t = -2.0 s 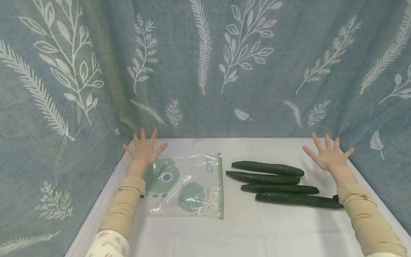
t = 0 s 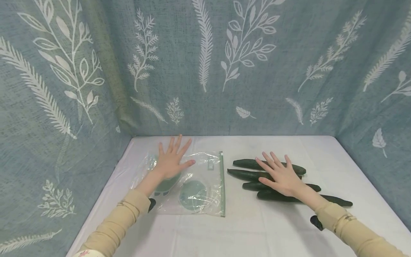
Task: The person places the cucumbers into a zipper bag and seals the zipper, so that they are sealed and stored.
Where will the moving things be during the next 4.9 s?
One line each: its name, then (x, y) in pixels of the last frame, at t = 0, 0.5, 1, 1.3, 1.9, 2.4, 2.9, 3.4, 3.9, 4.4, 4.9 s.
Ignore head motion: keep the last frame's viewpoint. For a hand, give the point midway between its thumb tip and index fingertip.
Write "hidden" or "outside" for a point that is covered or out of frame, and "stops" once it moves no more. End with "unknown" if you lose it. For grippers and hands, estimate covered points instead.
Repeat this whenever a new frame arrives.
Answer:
right hand: (248, 168) (237, 176) (228, 184) (224, 191) unknown

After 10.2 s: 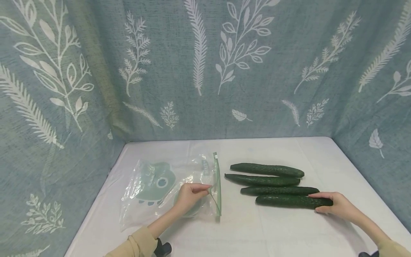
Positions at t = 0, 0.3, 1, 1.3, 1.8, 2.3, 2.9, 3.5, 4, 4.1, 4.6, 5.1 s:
long dark green cucumber: (302, 202) (302, 202) (303, 200) (302, 198) (295, 195) (287, 195) (276, 192) (262, 191) (250, 190) (247, 191) (236, 196) (229, 195)
right hand: (299, 201) (299, 202) (301, 198) (300, 196) (292, 194) (286, 193) (275, 190) (262, 188) (252, 188) (250, 189) (237, 192) (230, 192)

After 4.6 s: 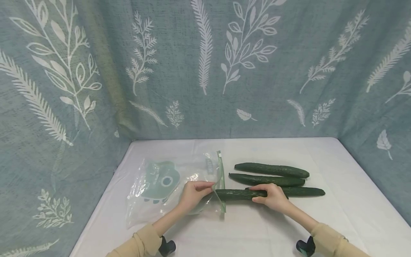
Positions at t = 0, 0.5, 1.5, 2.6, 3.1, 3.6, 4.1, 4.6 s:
long dark green cucumber: (240, 195) (234, 195) (220, 191) (197, 191) (189, 193) stops
right hand: (241, 192) (234, 191) (219, 188) (199, 188) (195, 184) (194, 183) (204, 190) (216, 187)

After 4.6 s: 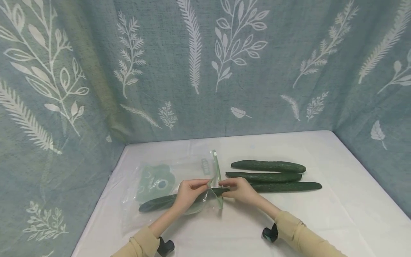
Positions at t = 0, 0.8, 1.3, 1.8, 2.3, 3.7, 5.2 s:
right hand: (212, 187) (227, 184) (230, 185) (230, 186) (233, 187) (277, 181) (289, 187)

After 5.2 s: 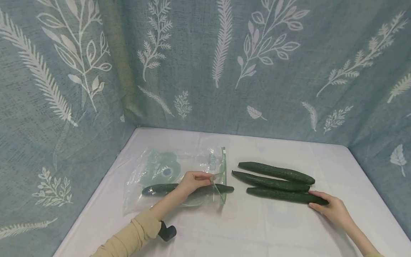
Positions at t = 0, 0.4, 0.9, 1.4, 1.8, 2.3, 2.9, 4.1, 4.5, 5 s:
slender dark green cucumber: (287, 196) (287, 196) (287, 196) (288, 195) (288, 193) (285, 184) (274, 186) (248, 185) (240, 183) (230, 182)
right hand: (297, 196) (298, 196) (297, 196) (299, 194) (300, 193) (299, 189) (286, 188) (257, 185) (251, 185) (242, 181)

